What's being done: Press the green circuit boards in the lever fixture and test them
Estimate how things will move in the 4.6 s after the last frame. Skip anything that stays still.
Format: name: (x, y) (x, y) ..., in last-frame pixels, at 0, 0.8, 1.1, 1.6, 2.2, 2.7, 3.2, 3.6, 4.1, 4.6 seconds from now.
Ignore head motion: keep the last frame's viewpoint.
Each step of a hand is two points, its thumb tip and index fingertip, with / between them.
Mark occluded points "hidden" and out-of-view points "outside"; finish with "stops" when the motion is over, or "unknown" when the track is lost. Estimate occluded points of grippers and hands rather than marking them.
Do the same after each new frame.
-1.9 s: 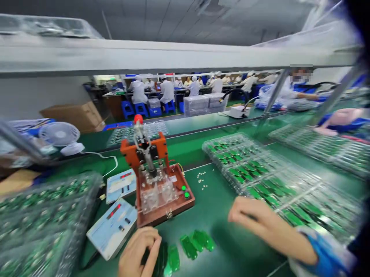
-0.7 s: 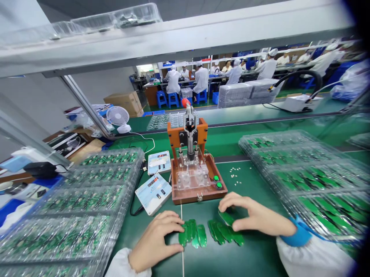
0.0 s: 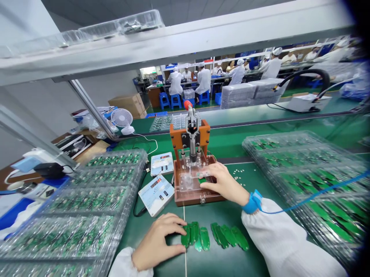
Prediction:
red-handled fixture lever: (187, 105) (187, 105) (187, 105) (187, 106) (191, 145) (192, 152) (194, 148) stops
green circuit board: (185, 238) (189, 183) stops
left hand: (186, 251)/(186, 239) (190, 187)/(191, 181) (188, 186)/(188, 181) (218, 231)/(222, 222) (219, 233)/(220, 225) (218, 225)/(219, 224) (201, 209)/(189, 216) (165, 195)/(166, 170) (166, 197)/(166, 169) (161, 200)/(161, 168)
right hand: (199, 184)/(200, 178) (201, 185)/(203, 182) (207, 175)/(206, 177) (182, 91)/(182, 104) (200, 151)/(178, 135) (199, 168)/(189, 157) (198, 171)/(192, 157) stops

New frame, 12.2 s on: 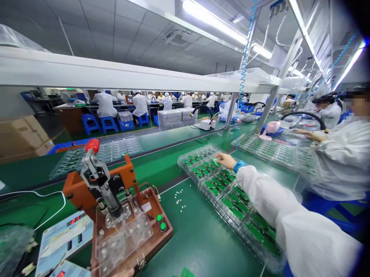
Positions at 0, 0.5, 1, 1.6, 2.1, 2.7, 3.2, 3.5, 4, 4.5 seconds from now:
red-handled fixture lever: (92, 146) (92, 146) (92, 146) (92, 146) (92, 146) (92, 146) (92, 146) (92, 146) (66, 155) (71, 239)
green circuit board: outside outside outside outside (141, 235) (137, 239) (135, 241) (131, 243) stops
green circuit board: hidden hidden hidden outside outside (106, 273) (114, 258) (107, 261) stops
right hand: (213, 158)/(214, 157) (210, 158)/(211, 156) (200, 212)/(198, 218) outside (140, 242)/(137, 232) (138, 245)/(134, 238) (141, 241)/(136, 235) (137, 173)/(134, 163) (62, 128)/(44, 129) (108, 234)/(60, 251)

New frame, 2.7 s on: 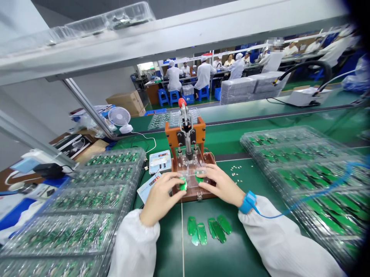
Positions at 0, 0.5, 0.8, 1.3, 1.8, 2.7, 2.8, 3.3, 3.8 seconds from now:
red-handled fixture lever: (182, 102) (182, 102) (182, 102) (180, 96) (185, 147) (188, 147) stops
left hand: (183, 190)/(184, 186) (186, 185)/(187, 179) (208, 214)/(210, 212) (212, 223)/(216, 212) (214, 223)/(216, 213) (176, 183)/(178, 183) (167, 177)/(168, 171) (165, 195)/(165, 166) (158, 197)/(159, 167)
right hand: (199, 183)/(196, 178) (202, 181)/(198, 177) (210, 130)/(207, 122) (178, 75)/(165, 79) (196, 158)/(178, 152) (187, 177)/(187, 156) stops

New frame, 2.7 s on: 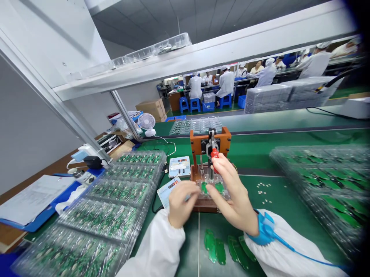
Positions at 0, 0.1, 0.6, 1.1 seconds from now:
left hand: (197, 189)/(199, 190) (186, 182)/(187, 177) (182, 200)/(184, 171) (176, 201)/(179, 171)

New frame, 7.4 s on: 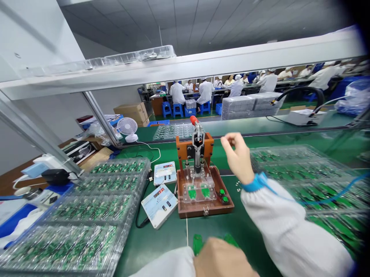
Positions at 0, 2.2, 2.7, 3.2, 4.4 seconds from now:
green circuit board: (206, 192) (288, 152) (281, 152) hidden hidden
green circuit board: hidden hidden hidden (229, 246) (221, 230)
green circuit board: (198, 244) hidden hidden hidden (191, 196)
right hand: (220, 140)/(220, 143) (286, 141)/(290, 139) (280, 147)/(284, 147) (278, 150)/(279, 151) (238, 250)/(225, 234)

